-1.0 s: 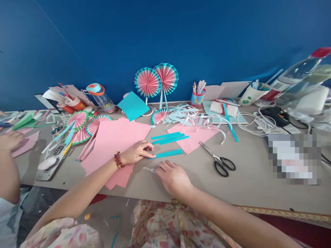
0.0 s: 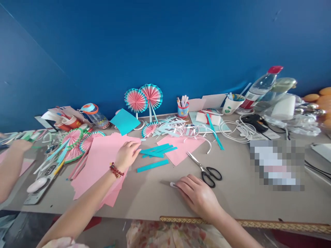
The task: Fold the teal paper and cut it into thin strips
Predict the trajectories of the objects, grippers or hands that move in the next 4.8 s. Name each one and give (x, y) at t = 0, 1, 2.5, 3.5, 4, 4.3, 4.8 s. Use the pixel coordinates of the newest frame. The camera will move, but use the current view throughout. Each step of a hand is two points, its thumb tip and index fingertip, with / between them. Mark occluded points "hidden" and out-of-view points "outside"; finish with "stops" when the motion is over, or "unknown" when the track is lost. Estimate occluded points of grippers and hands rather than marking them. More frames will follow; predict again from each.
small craft knife: (175, 185) (182, 177) (176, 180) (177, 183) (173, 182) (175, 176) (174, 177)
folded teal paper: (153, 166) (147, 175) (152, 172) stops
left hand: (141, 149)/(142, 146) (150, 171)/(144, 169) (162, 202)/(168, 173) (162, 206)/(168, 173) (161, 206)/(167, 173) (169, 202)/(167, 167) (164, 204)/(165, 169)
right hand: (181, 187)/(177, 187) (189, 183)/(183, 179) (183, 182)/(178, 182) (182, 185)/(177, 184) (180, 185)/(175, 183) (181, 179)/(177, 179) (180, 179)/(176, 179)

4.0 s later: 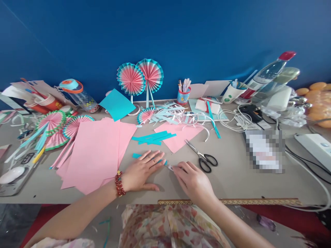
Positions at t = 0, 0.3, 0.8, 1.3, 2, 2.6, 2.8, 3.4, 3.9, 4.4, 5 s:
small craft knife: (172, 169) (175, 164) (172, 165) (167, 165) (164, 165) (160, 165) (159, 165) (152, 165) stops
left hand: (160, 192)/(166, 161) (168, 188)/(166, 155) (163, 190)/(164, 157) (163, 190)/(164, 157) (154, 188)/(158, 157) (148, 181)/(151, 152) (144, 185)/(150, 157) (145, 190)/(150, 157) (136, 183)/(140, 157) (137, 192)/(142, 159) (137, 191)/(142, 159)
right hand: (179, 172)/(174, 170) (180, 167)/(176, 166) (179, 167)/(174, 166) (173, 168)/(169, 167) (171, 168)/(167, 167) (165, 169)/(161, 167) (165, 169)/(161, 168) (157, 168)/(156, 169) (158, 168)/(155, 168) (155, 168)/(154, 169) (155, 169)/(153, 169)

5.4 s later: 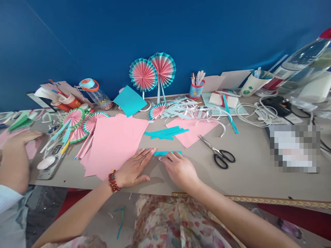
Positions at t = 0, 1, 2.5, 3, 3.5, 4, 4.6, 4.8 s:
small craft knife: (161, 159) (163, 159) (159, 159) (160, 161) (159, 160) (161, 173) (179, 173) (178, 173)
thin teal paper strip: hidden hidden hidden hidden hidden hidden (164, 143) (158, 134)
left hand: (151, 180)/(154, 152) (142, 155)/(155, 150) (148, 158)/(157, 155) (149, 156)/(157, 155) (147, 155)/(158, 155) (149, 158)/(156, 155) (149, 139)/(150, 140) (149, 133)/(150, 130)
right hand: (167, 161)/(163, 162) (168, 160)/(165, 160) (168, 162)/(163, 162) (168, 163)/(163, 164) (166, 163)/(162, 164) (169, 174)/(166, 175) (187, 174)/(180, 173) (186, 175)/(180, 174)

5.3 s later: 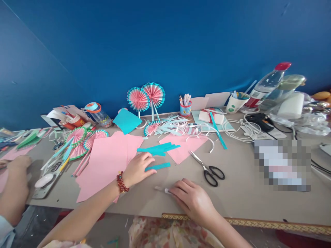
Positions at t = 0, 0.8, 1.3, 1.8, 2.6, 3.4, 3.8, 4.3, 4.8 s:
small craft knife: (168, 191) (181, 179) (186, 174) (180, 177) (180, 178) (179, 179) (175, 179) (172, 178) (169, 178)
folded teal paper: (156, 167) (152, 178) (159, 172) (159, 171) (155, 170) stops
left hand: (155, 169)/(154, 162) (147, 173)/(153, 178) (158, 173)/(159, 175) (157, 172)/(160, 174) (165, 200)/(171, 171) (165, 202)/(170, 171) (164, 201)/(169, 169) (161, 199)/(165, 167) (161, 199)/(165, 168)
right hand: (175, 194)/(170, 193) (190, 184)/(182, 179) (193, 179)/(186, 175) (187, 178)/(181, 178) (186, 179)/(181, 179) (184, 181)/(179, 181) (180, 182)/(177, 181) (179, 181)/(175, 181) (175, 181)/(171, 181)

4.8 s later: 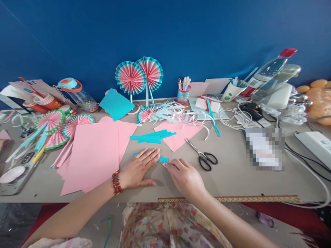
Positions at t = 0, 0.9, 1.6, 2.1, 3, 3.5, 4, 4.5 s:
small craft knife: (165, 165) (159, 164) (155, 163) (153, 162) (159, 166) (155, 167) stops
folded teal paper: (152, 158) (151, 158) (149, 157) (149, 158) (155, 161) (159, 161) stops
left hand: (157, 186)/(162, 155) (150, 184)/(154, 154) (145, 180)/(148, 153) (146, 182)/(149, 153) (152, 192)/(152, 157) (148, 184)/(148, 154) (143, 193)/(147, 161) (143, 193)/(146, 160)
right hand: (171, 168)/(167, 168) (164, 167)/(162, 167) (161, 166)/(160, 168) (159, 166)/(157, 167) (165, 169)/(162, 168) (161, 171)/(157, 168) stops

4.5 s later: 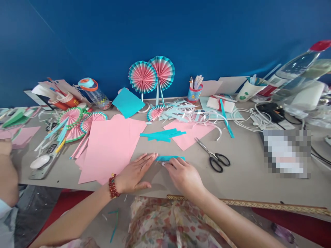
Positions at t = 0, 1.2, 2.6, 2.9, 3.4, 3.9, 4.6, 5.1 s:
small craft knife: (164, 164) (162, 164) (159, 166) (158, 166) (155, 180) (187, 181) (186, 182) (187, 184)
folded teal paper: (169, 158) (169, 159) (168, 158) (168, 158) (167, 159) (165, 160) (166, 165) (167, 164)
left hand: (153, 188)/(157, 157) (151, 159)/(161, 161) (148, 158)/(160, 162) (149, 160)/(160, 161) (149, 160)/(159, 162) (153, 149)/(155, 151) (158, 158)/(157, 160) (156, 162)/(161, 163)
right hand: (170, 169)/(166, 166) (170, 167)/(166, 166) (166, 169)/(162, 169) (165, 169)/(161, 168) (162, 183)/(161, 185) (197, 184)/(188, 180) (196, 185)/(188, 183) (197, 187)/(189, 186)

